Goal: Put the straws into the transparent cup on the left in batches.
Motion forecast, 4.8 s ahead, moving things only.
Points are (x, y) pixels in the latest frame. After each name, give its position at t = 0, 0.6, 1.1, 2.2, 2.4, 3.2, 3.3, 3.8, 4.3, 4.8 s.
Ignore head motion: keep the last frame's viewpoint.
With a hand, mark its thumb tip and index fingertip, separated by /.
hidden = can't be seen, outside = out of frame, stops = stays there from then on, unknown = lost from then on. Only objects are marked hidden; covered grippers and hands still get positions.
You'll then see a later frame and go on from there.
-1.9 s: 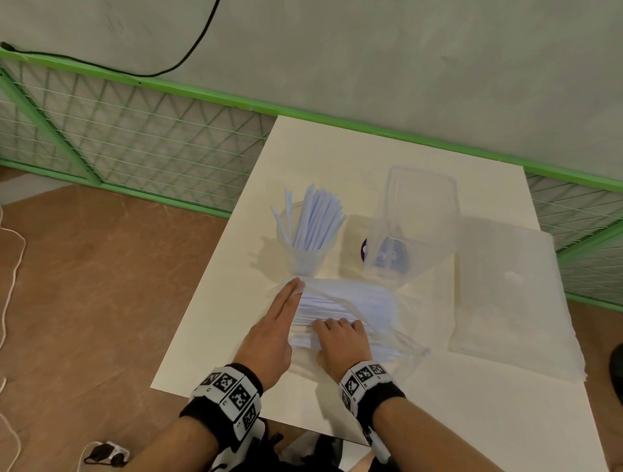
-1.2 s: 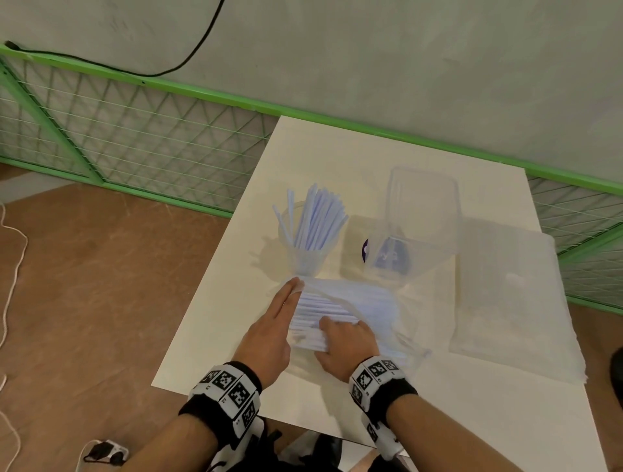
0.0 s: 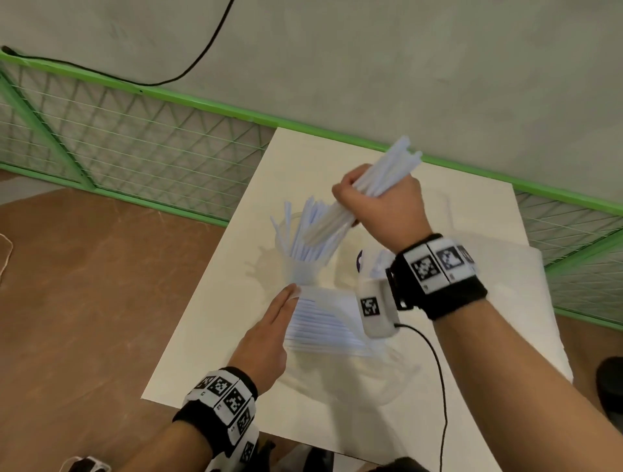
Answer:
left hand: (271, 347)/(299, 291) (273, 344)/(297, 286) (269, 345)/(296, 287) (266, 346)/(293, 287) (268, 345)/(294, 286) (266, 349)/(292, 288) (267, 349)/(292, 289) (273, 349)/(298, 291) (305, 348)/(337, 293) (294, 351)/(323, 292)
right hand: (341, 188)/(344, 199) (313, 180)/(339, 153) (279, 244)/(306, 194) (296, 202)/(293, 198) (291, 203)/(293, 211) (294, 197)/(296, 198) (297, 200)/(300, 203) (307, 322)/(300, 328) (354, 379)/(347, 361) (346, 346)/(340, 338)

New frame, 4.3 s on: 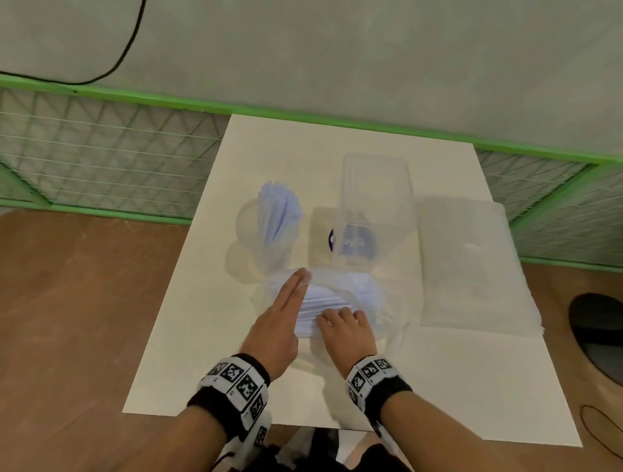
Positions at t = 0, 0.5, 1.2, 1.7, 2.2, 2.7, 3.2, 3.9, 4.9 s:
bundle of pale blue wrapped straws: hidden hidden hidden hidden (340, 317) (353, 316) (346, 301) hidden hidden
left hand: (283, 334)/(308, 275) (273, 339)/(293, 277) (271, 338)/(289, 276) (270, 335)/(287, 274) (265, 334)/(285, 274) (268, 333)/(286, 273) (265, 334)/(284, 274) (258, 335)/(278, 273) (260, 336)/(276, 276)
right hand: (339, 355)/(330, 340) (327, 325)/(321, 319) (322, 332)/(317, 325) (321, 330)/(315, 318) (315, 316)/(328, 325) (334, 314)/(357, 328) (330, 302)/(340, 311) (252, 191)/(273, 148) (285, 295)/(270, 296)

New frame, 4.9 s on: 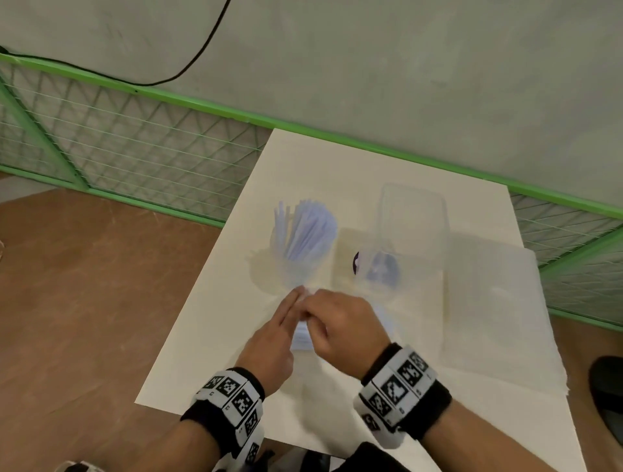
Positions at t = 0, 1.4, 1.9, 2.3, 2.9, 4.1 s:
bundle of pale blue wrapped straws: hidden hidden hidden (344, 361) (368, 348) hidden
right hand: (315, 315)/(300, 313) (337, 355)/(329, 341) (336, 357)/(325, 342) (321, 362)/(322, 344) (347, 350)/(368, 368) (278, 239)/(290, 202)

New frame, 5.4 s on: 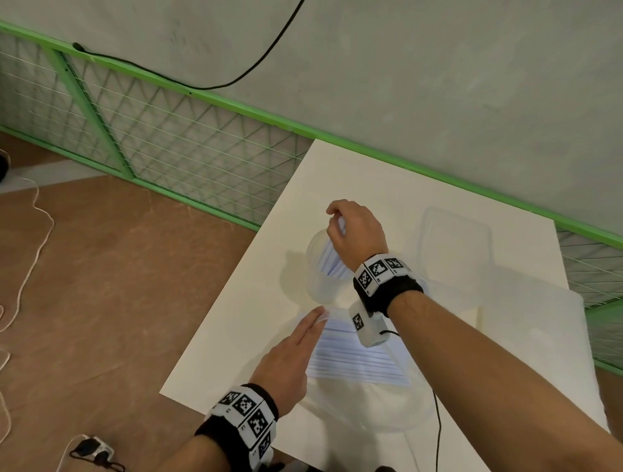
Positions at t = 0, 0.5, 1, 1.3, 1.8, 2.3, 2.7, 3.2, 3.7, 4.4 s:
bundle of pale blue wrapped straws: hidden hidden hidden hidden (356, 375) (360, 386) (359, 385) (372, 372) (398, 306) hidden
right hand: (334, 220)/(329, 214) (332, 227)/(328, 219) (343, 376)/(326, 359) (349, 415)/(340, 378) (350, 409)/(343, 387) (331, 385)/(339, 361) (335, 379)/(338, 361) (348, 362)/(361, 360) (374, 302)/(380, 306) (343, 227)/(383, 187)

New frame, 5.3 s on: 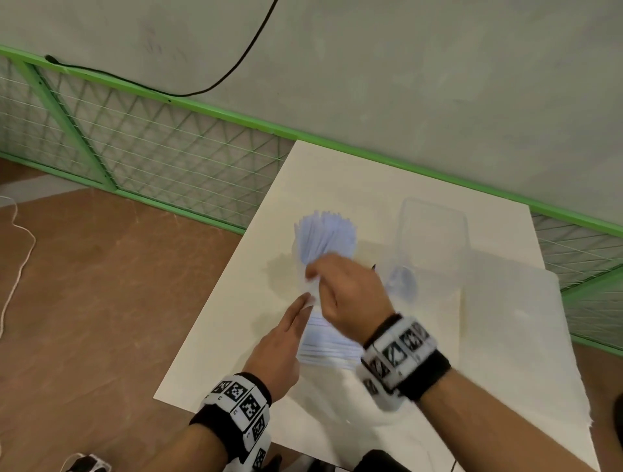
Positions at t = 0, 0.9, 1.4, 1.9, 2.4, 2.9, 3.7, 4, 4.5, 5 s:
bundle of pale blue wrapped straws: hidden (354, 366) (354, 373) (354, 376) (356, 373) (365, 357) (372, 374) (386, 319) (338, 216) hidden
left hand: (285, 355)/(311, 297) (296, 366)/(327, 308) (294, 366)/(322, 306) (292, 367)/(320, 306) (289, 364)/(318, 304) (289, 362)/(317, 304) (290, 361)/(318, 304) (287, 362)/(315, 304) stops
right hand: (327, 282)/(308, 276) (349, 365)/(340, 350) (339, 371)/(337, 359) (336, 374)/(335, 357) (332, 373)/(334, 354) (343, 354)/(352, 358) (357, 369)/(361, 388) (376, 304)/(378, 311) (320, 206)/(329, 211) (334, 233)/(349, 201)

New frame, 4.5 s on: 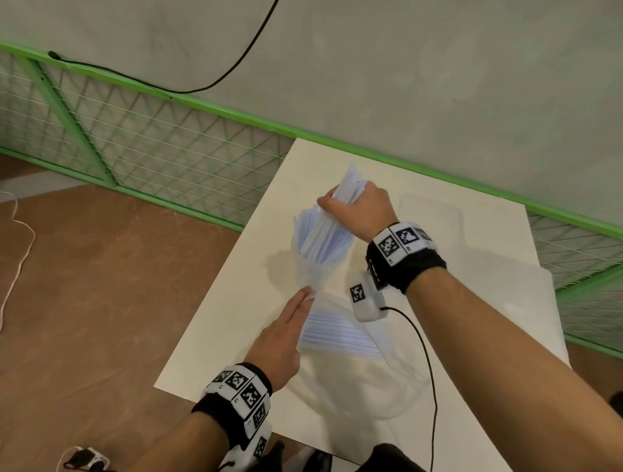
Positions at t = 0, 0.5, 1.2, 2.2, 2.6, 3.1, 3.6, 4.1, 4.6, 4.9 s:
bundle of pale blue wrapped straws: hidden hidden hidden hidden hidden (340, 355) (344, 367) (344, 362) stops
right hand: (318, 199)/(327, 205) (332, 225)/(347, 195) (310, 238)/(320, 199) (331, 354)/(317, 331) (331, 352)/(320, 340) (325, 347)/(322, 338) (323, 360)/(323, 352) (326, 357)/(322, 341) (327, 349)/(320, 338) (321, 356)/(320, 341)

